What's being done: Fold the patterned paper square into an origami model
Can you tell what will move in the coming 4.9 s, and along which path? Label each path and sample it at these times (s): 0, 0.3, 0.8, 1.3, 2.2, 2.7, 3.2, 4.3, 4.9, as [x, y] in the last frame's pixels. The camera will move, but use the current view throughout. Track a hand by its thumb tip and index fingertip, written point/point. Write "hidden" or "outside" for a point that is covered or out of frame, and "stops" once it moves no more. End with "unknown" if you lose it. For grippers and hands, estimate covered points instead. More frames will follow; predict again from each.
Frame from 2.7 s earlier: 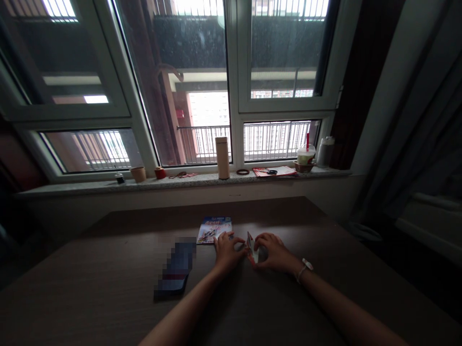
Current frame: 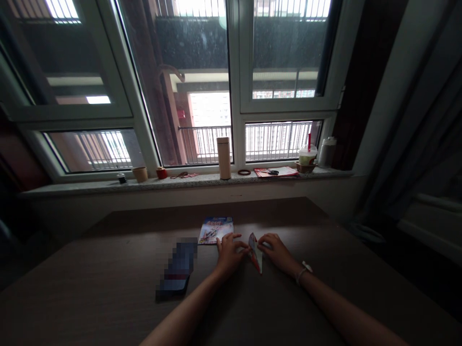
folded patterned origami paper: [256, 254] [255, 255] [254, 257] [253, 259] [253, 260] [254, 266] stops
right hand: [258, 246]/[257, 247] [257, 247]/[257, 248] [257, 247]/[256, 248] [256, 251]/[256, 251] [256, 252]/[255, 251] [257, 248]/[255, 245] [257, 246]/[256, 247] [255, 252]/[253, 252] [253, 255]/[253, 255]

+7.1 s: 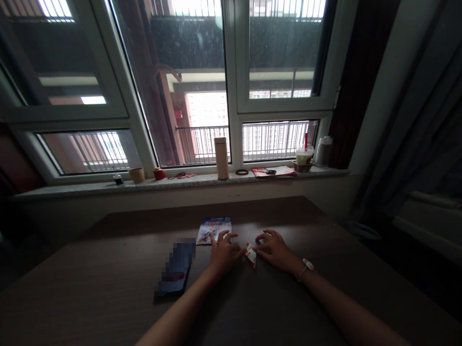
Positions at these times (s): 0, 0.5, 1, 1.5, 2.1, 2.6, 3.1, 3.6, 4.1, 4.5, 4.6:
left hand: [244, 251]/[243, 255] [246, 253]/[246, 253] [247, 250]/[248, 248] [248, 250]/[247, 248] [245, 250]/[246, 248] [244, 250]/[247, 245] [243, 253]/[244, 252] [244, 256]/[244, 253] [246, 252]/[244, 250] [248, 258]/[243, 251] [249, 260]/[243, 251]

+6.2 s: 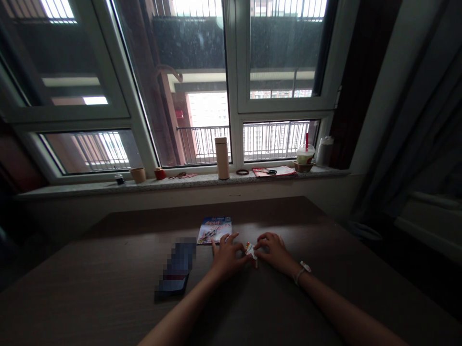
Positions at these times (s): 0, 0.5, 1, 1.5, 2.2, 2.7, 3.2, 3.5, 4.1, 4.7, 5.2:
left hand: [250, 257]/[246, 253] [247, 251]/[247, 249] [249, 250]/[246, 248] [245, 250]/[246, 248] [244, 251]/[246, 247] [245, 255]/[246, 250] [251, 265]/[249, 251] [254, 272]/[249, 249] [248, 267]/[247, 250] [247, 259]/[247, 249] [244, 250]/[246, 252]
right hand: [256, 251]/[255, 250] [254, 250]/[252, 248] [252, 247]/[252, 248] [255, 247]/[251, 247] [256, 249]/[251, 247] [255, 253]/[252, 250] [254, 260]/[251, 250] [254, 262]/[252, 250] [254, 272]/[252, 250] [256, 259]/[254, 251] [256, 250]/[255, 250]

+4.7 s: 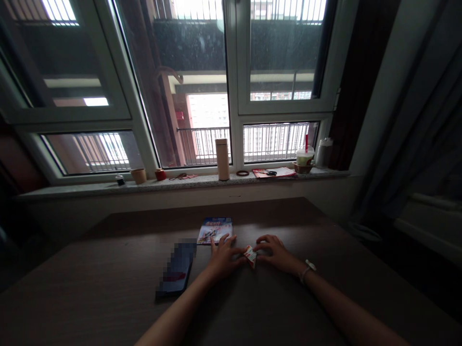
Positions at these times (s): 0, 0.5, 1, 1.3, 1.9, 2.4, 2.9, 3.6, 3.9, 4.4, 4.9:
left hand: [246, 260]/[247, 250] [244, 251]/[246, 252] [246, 254]/[246, 253] [247, 252]/[246, 251] [245, 251]/[247, 249] [247, 257]/[248, 253] [247, 257]/[249, 254] [248, 258]/[252, 255] [252, 259]/[253, 256] [248, 259]/[250, 256] [248, 260]/[248, 257]
right hand: [256, 260]/[253, 252] [256, 251]/[255, 251] [257, 249]/[257, 251] [256, 248]/[257, 250] [256, 249]/[255, 249] [256, 252]/[253, 252] [255, 254]/[251, 256] stops

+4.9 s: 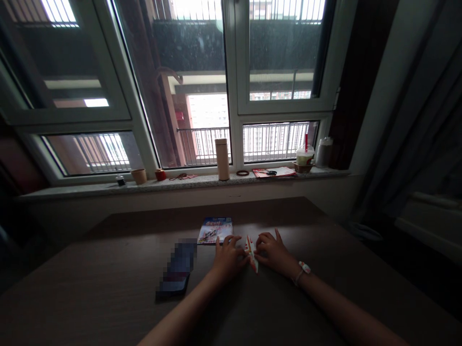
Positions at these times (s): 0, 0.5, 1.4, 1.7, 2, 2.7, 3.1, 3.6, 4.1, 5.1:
left hand: [248, 260]/[248, 256] [247, 257]/[246, 257] [246, 257]/[245, 257] [247, 258]/[249, 254] [247, 259]/[250, 255] [246, 257]/[246, 256] [246, 256]/[245, 255] [243, 254]/[245, 246] [240, 250]/[241, 247] [240, 249]/[242, 245]
right hand: [255, 256]/[255, 257] [257, 252]/[259, 257] [257, 252]/[258, 252] [256, 253]/[251, 253] [256, 254]/[252, 253] [257, 253]/[257, 252] [256, 253]/[255, 248] [257, 254]/[252, 250] [256, 251]/[257, 251] [257, 251]/[256, 253]

